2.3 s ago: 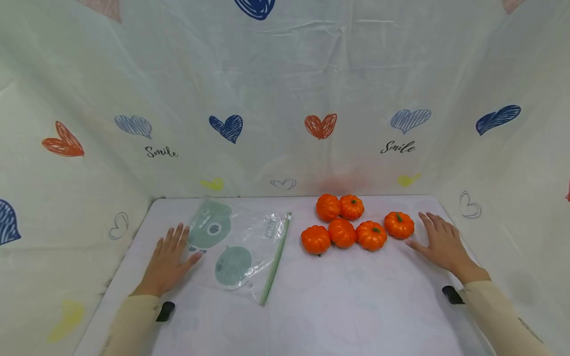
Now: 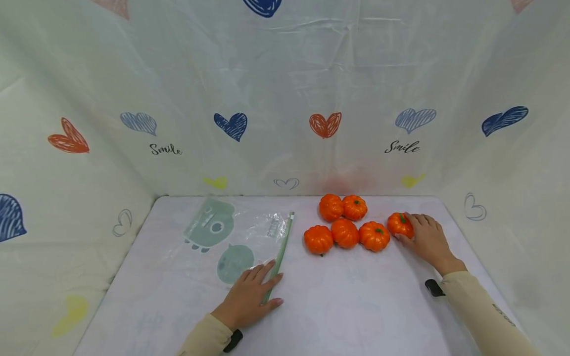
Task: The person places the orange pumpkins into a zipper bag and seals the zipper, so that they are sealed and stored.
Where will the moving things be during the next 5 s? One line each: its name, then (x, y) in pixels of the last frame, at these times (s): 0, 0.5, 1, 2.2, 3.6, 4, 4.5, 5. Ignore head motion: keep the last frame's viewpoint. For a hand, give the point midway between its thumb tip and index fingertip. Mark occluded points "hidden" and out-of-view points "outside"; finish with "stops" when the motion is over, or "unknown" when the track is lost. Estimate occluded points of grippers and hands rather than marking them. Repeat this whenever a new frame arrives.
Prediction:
small orange pumpkin: (400, 225) (400, 225) (400, 225) (405, 225) (367, 224) (346, 233) (318, 245) (292, 257)
left hand: (280, 291) (269, 281) (262, 278) (258, 270) stops
right hand: (402, 228) (403, 228) (403, 228) (406, 227) (368, 227) (345, 236) (316, 252) (290, 261)

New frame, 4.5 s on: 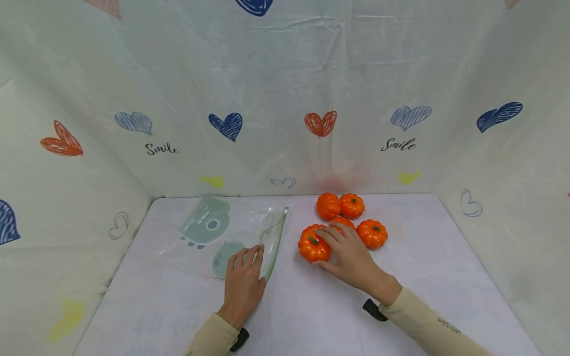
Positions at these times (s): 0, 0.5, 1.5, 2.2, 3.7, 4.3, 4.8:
small orange pumpkin: (315, 244) (289, 257) (271, 259) (266, 261) (255, 257) stops
right hand: (313, 251) (288, 260) (266, 262) (259, 261) (265, 258) (311, 249) (358, 240)

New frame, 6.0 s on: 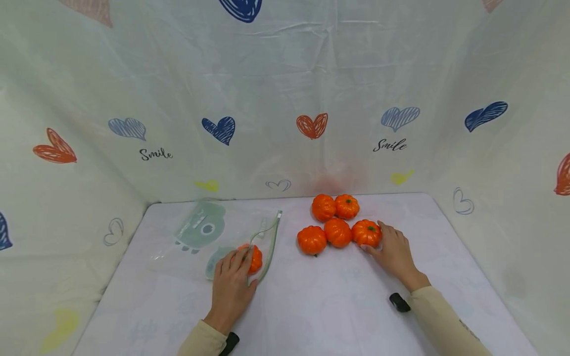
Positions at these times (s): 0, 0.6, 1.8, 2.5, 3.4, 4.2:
small orange pumpkin: (366, 233) (373, 231) (301, 252) (274, 260) (269, 260) (257, 259)
right hand: (371, 237) (377, 235) (303, 256) (274, 264) (269, 264) (254, 261)

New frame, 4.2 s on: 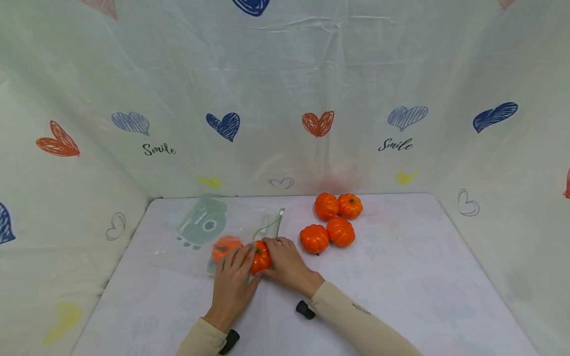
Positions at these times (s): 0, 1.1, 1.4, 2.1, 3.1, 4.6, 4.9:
right hand: (256, 259) (283, 251) (307, 246) (348, 236) (348, 235) (352, 234) (340, 237)

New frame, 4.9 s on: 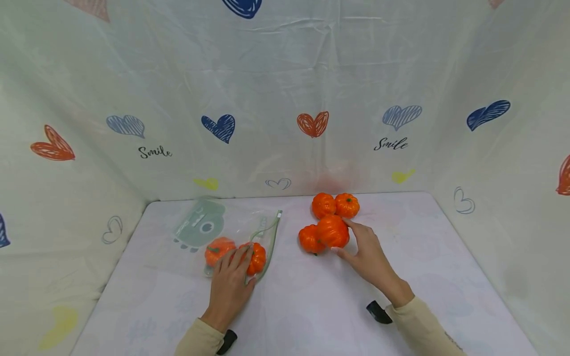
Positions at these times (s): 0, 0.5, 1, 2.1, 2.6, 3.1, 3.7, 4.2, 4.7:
small orange pumpkin: (332, 231) (309, 244) (289, 255) (268, 260) (263, 258) (258, 258) (253, 257) stops
right hand: (337, 237) (311, 249) (291, 260) (268, 265) (261, 262) (256, 262) (252, 259) (251, 258) (275, 255)

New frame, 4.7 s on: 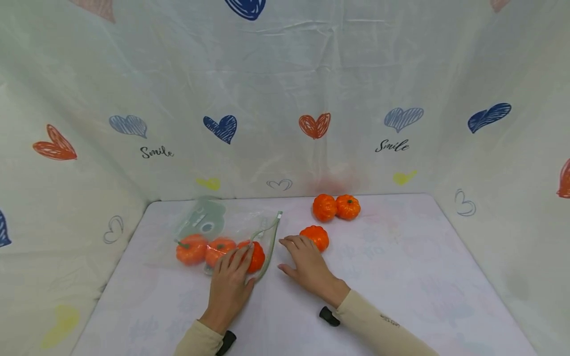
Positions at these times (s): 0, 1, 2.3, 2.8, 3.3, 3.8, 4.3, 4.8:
small orange pumpkin: (314, 238) (314, 238) (312, 240) (303, 243) (290, 247) (282, 244) (278, 242) (274, 241)
right hand: (275, 256) (321, 244) (314, 244) (305, 247) (290, 250) (282, 249) (278, 245) (274, 244)

